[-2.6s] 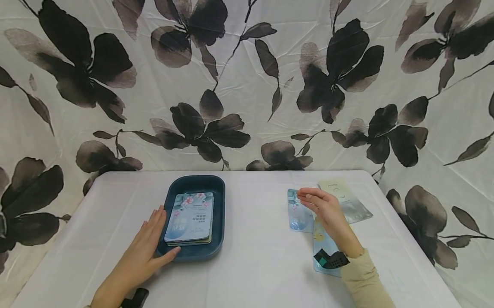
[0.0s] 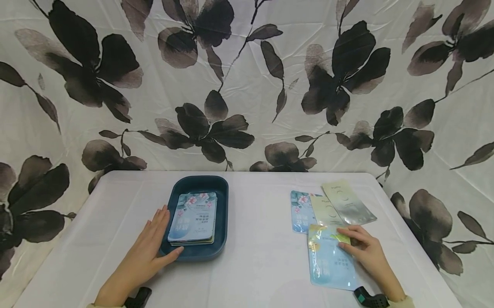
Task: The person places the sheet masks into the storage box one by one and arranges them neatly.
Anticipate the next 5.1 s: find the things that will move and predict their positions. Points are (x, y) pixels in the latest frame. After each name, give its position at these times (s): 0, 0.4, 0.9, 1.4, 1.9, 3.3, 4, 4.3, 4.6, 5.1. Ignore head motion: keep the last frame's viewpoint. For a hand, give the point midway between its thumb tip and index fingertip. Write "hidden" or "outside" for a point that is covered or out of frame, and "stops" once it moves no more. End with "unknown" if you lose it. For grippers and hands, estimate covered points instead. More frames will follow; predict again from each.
light blue sheet mask with yellow top: (333, 257) (327, 254) (325, 256) (320, 251) (304, 240) (248, 207) (206, 206) (197, 212) (191, 214) (192, 215)
right hand: (329, 235) (324, 238) (321, 244) (317, 238) (303, 228) (253, 198) (215, 196) (204, 202) (198, 204) (197, 207)

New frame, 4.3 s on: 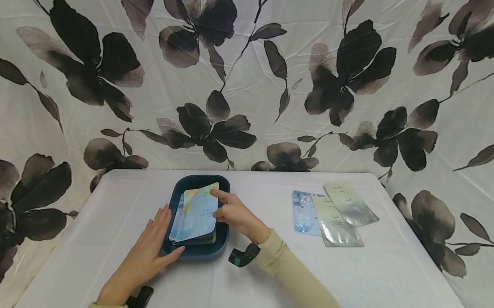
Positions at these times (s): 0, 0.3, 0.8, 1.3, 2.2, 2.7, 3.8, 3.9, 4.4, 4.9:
right hand: (205, 202) (200, 204) (198, 207) (192, 209) (204, 202) (228, 194) (314, 177) (324, 177) (357, 185) (352, 195)

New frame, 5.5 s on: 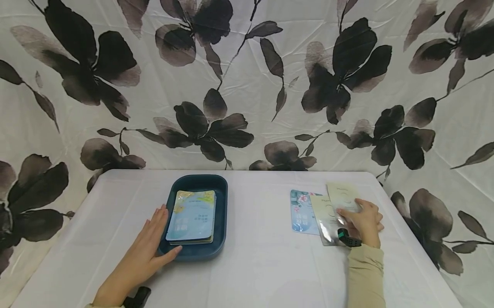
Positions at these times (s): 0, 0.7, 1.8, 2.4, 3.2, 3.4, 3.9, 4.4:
pale green and silver sheet mask: (345, 204) (347, 208) (316, 189) (287, 178) (240, 185) (226, 191) (197, 203) (189, 212)
right hand: (339, 204) (343, 207) (318, 188) (292, 180) (249, 189) (235, 195) (204, 203) (195, 211)

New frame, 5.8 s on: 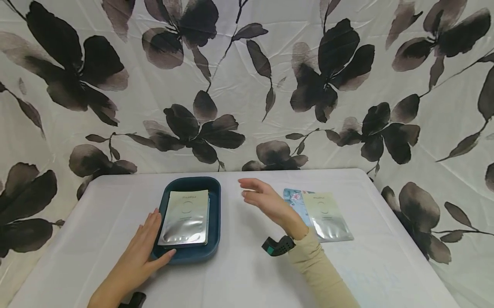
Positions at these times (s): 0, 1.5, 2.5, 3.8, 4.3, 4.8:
pale green and silver sheet mask: (327, 216) (324, 216) (328, 215) (311, 203) (296, 200) (278, 200)
right hand: (234, 187) (320, 207) (327, 200) (313, 197) (299, 196) (283, 198)

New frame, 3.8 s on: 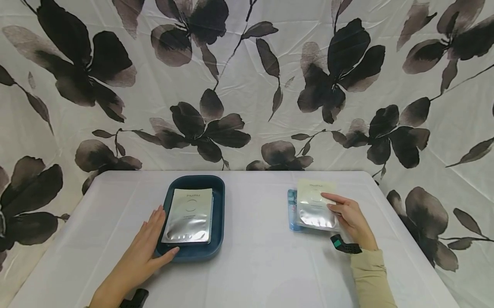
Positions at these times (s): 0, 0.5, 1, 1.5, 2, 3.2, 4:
pale green and silver sheet mask: (317, 205) (302, 202) (284, 201) (265, 204) (241, 203) (189, 208) (189, 213)
right hand: (317, 199) (304, 198) (288, 199) (271, 201) (246, 199) (195, 201) (197, 195)

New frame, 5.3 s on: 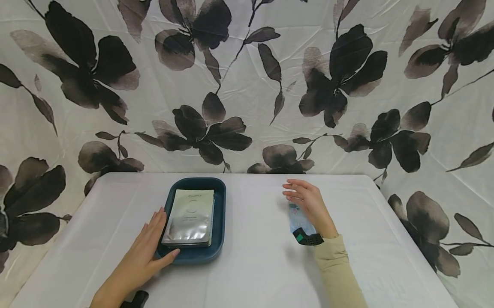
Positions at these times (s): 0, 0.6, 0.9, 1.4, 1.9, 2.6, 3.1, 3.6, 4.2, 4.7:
blue sheet mask with pink flowers: (301, 219) (301, 219) (307, 214) (305, 215) (305, 217) (308, 214) (298, 211) (285, 209) (268, 206) (258, 201)
right hand: (282, 181) (314, 195) (303, 200) (299, 205) (304, 207) (306, 207) (300, 205) (287, 203) (273, 202) (264, 197)

